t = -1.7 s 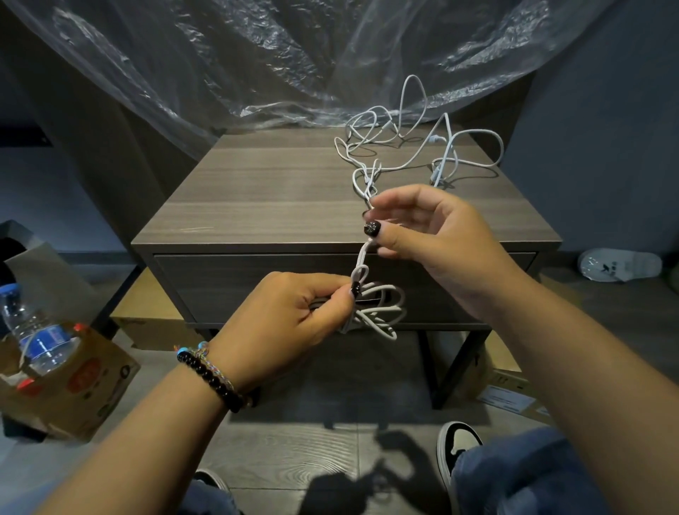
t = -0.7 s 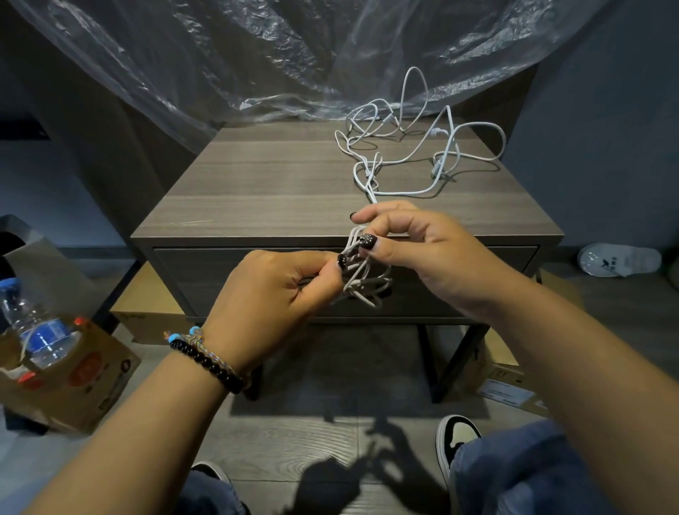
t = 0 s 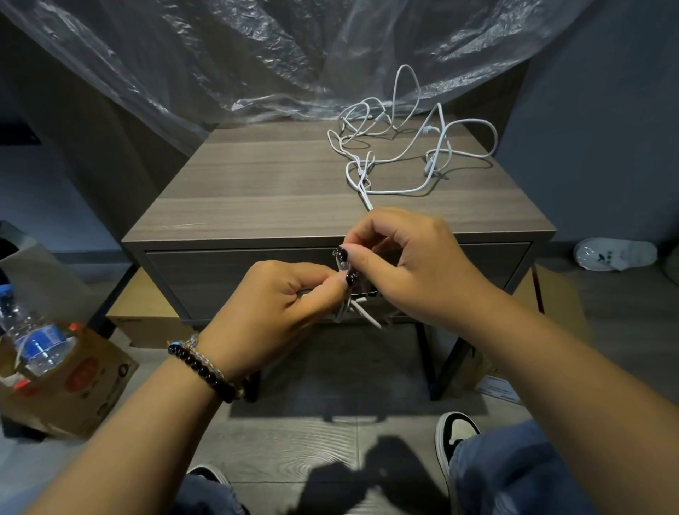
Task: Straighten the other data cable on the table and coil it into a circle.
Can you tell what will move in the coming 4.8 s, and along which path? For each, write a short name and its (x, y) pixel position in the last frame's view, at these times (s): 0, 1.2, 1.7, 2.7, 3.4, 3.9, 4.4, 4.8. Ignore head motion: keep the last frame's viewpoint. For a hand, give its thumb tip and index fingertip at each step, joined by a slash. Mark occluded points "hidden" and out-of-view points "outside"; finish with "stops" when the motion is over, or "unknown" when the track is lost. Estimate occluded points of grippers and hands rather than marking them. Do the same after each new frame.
tied coil of off-white data cable: (353, 293) (340, 274) (345, 241) (347, 247) (353, 281) (347, 290) (343, 283) (339, 276)
left hand: (346, 275)/(340, 305) (340, 279)/(314, 298) (349, 253)/(331, 247) (344, 263)/(328, 269) (341, 266)/(335, 291) (332, 264)/(333, 286) (322, 252)/(325, 283) (329, 251)/(319, 284)
right hand: (345, 246)/(343, 251) (360, 263)/(347, 262) (359, 219)/(350, 210) (351, 240)/(349, 246) (349, 260)/(341, 257) (336, 269)/(336, 268) (339, 261)/(333, 256) (338, 265)/(340, 260)

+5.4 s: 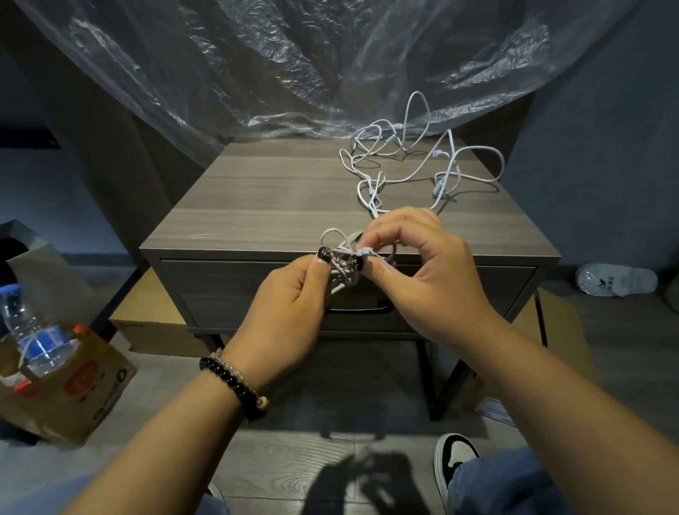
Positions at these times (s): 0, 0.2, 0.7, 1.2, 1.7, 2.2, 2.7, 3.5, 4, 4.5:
tied coil of off-white data cable: (343, 263) (335, 256) (332, 238) (332, 241) (369, 288) (394, 306) (412, 265) (328, 225) (301, 222) (323, 226)
left hand: (324, 248)/(331, 286) (314, 250)/(325, 285) (308, 241)/(315, 280) (312, 251)/(327, 264) (344, 289)/(341, 282) (371, 306)/(382, 283) (393, 295)/(390, 263) (317, 242)/(335, 245) (291, 233)/(306, 240) (302, 243)/(306, 240)
right hand: (362, 258)/(361, 252) (359, 261)/(357, 254) (351, 263)/(359, 263) (342, 284)/(352, 298) (386, 260)/(382, 278) (427, 208)/(423, 216) (416, 226)/(409, 229) (390, 248)/(385, 251) (376, 248)/(381, 270) (352, 260)/(373, 290)

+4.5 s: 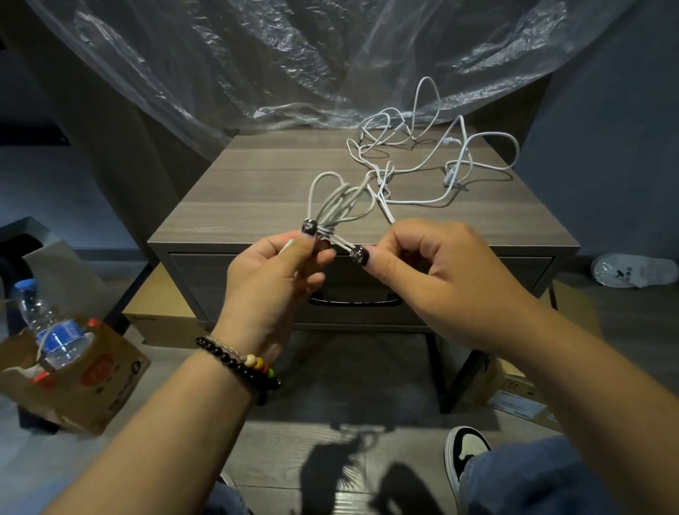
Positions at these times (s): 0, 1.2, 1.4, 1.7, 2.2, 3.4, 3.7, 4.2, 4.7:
tied coil of off-white data cable: (330, 217) (398, 295) (408, 297) (401, 289) (390, 275) (336, 229) (338, 246) (347, 253) (346, 282)
left hand: (309, 235)/(313, 232) (373, 290)/(384, 272) (381, 298)/(389, 281) (371, 284)/(376, 270) (375, 273)/(373, 260) (321, 234)/(317, 229) (342, 251)/(322, 250) (360, 263)/(341, 250) (368, 295)/(352, 275)
right hand: (360, 252)/(382, 282) (419, 193)/(420, 232) (416, 196)/(408, 233) (409, 199)/(407, 240) (409, 204)/(403, 239) (370, 271)/(363, 262) (370, 273)/(370, 269) (382, 257)/(379, 241) (376, 272)/(373, 254)

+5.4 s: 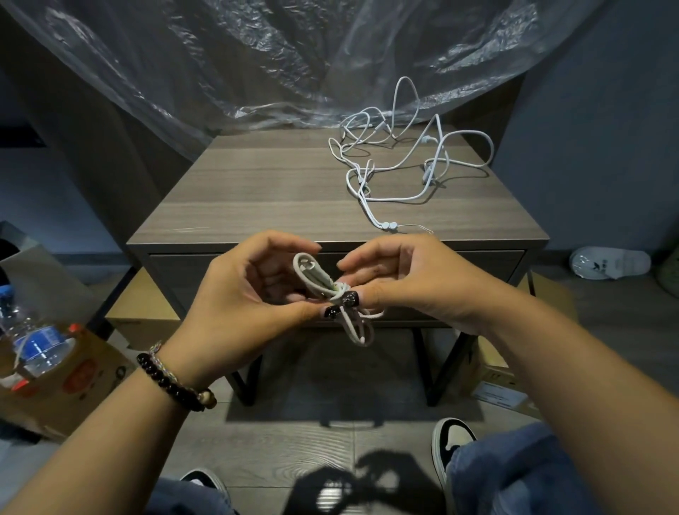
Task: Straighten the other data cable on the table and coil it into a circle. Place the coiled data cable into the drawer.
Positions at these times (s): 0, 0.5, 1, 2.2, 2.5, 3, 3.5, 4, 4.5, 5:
tied coil of off-white data cable: (338, 295) (376, 263) (377, 272) (243, 252) (255, 316) (263, 338) (260, 339) (259, 337) (227, 347) hidden
wooden drawer with black handle: (338, 289) (338, 289) (340, 292) (149, 491) (149, 491) (149, 491) (149, 491) (149, 491) (149, 491) (283, 475)
white cable coil with green strap: hidden hidden hidden (178, 302) (174, 326) (170, 327) (173, 328) (172, 327) (177, 325) (183, 322)
left hand: (336, 317)/(319, 252) (317, 307)/(315, 280) (341, 322)/(342, 278) (199, 295)/(199, 289) (199, 318)/(199, 318) (207, 339)/(201, 345) (209, 340)/(204, 338) (208, 342)/(202, 342) (239, 343)/(239, 316) (304, 388)/(303, 313)
right hand: (353, 302)/(342, 275) (386, 269)/(381, 245) (380, 273)/(380, 254) (244, 254)/(246, 244) (248, 309)/(266, 308) (250, 317)/(255, 308) (252, 316)/(259, 314) (250, 318)/(259, 315) (295, 313)/(302, 312) (357, 366)/(364, 347)

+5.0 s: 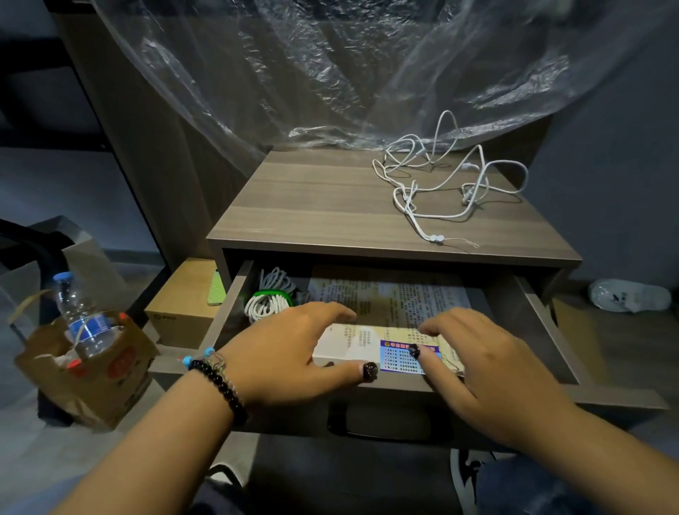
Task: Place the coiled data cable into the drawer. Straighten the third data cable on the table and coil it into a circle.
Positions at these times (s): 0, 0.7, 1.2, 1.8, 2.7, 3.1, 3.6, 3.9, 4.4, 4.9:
long white data cable: (478, 184) (478, 184) (478, 184) (474, 188) (463, 151) (412, 149) (407, 147) (397, 151) (405, 150) (408, 163)
white cord tie with beads: (407, 202) (407, 202) (409, 201) (479, 172) (470, 169) (430, 144) (411, 181) (411, 181) (406, 186) (423, 185)
wooden drawer with black handle: (390, 412) (400, 307) (389, 289) (383, 291) stops
left hand: (375, 366)/(364, 306) (388, 296)/(375, 249) (380, 277)/(373, 241) (433, 227)/(420, 200) (386, 208)/(376, 214) (351, 184)/(350, 189) (347, 167)/(347, 175) (320, 159)/(326, 168) (369, 232)/(365, 207) (339, 215)/(320, 175)
right hand: (419, 351)/(419, 339) (422, 248)/(421, 228) (426, 219)/(422, 223) (538, 181)/(537, 171) (553, 144)/(553, 126) (552, 100)/(555, 88) (502, 134)/(489, 138) (455, 116)/(429, 142) (475, 122)/(462, 112) (495, 203)/(494, 192)

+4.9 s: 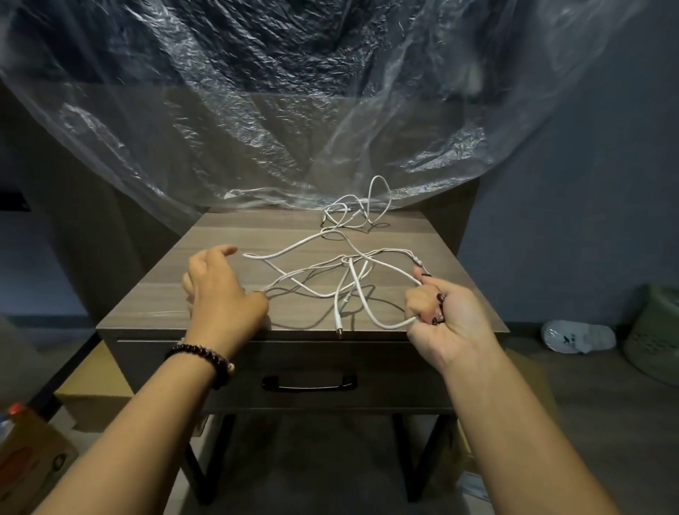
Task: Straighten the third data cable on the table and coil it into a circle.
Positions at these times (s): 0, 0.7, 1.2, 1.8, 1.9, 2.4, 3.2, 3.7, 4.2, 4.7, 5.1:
long white data cable: (334, 233) (319, 230) (314, 238) (310, 244) (305, 242) (302, 299) (282, 297) (298, 275) (315, 263) (323, 246) (322, 239)
left hand: (257, 292)/(236, 250) (276, 296)/(257, 282) (298, 296)/(314, 289) (284, 271)/(304, 266) (272, 271)/(291, 270) (320, 324)/(313, 310) (276, 312)/(312, 297) (213, 252)/(214, 273) (224, 268)/(250, 281) (255, 300)/(288, 314) (276, 324)/(302, 340)
right hand: (417, 278)/(414, 267) (394, 281)/(392, 273) (403, 285)/(398, 271) (377, 314)/(369, 293) (365, 320)/(362, 295) (332, 300)/(322, 304) (327, 293)/(307, 292) (285, 328)/(290, 332) (303, 313)/(311, 314) (298, 316)/(299, 308) (298, 314)/(302, 309)

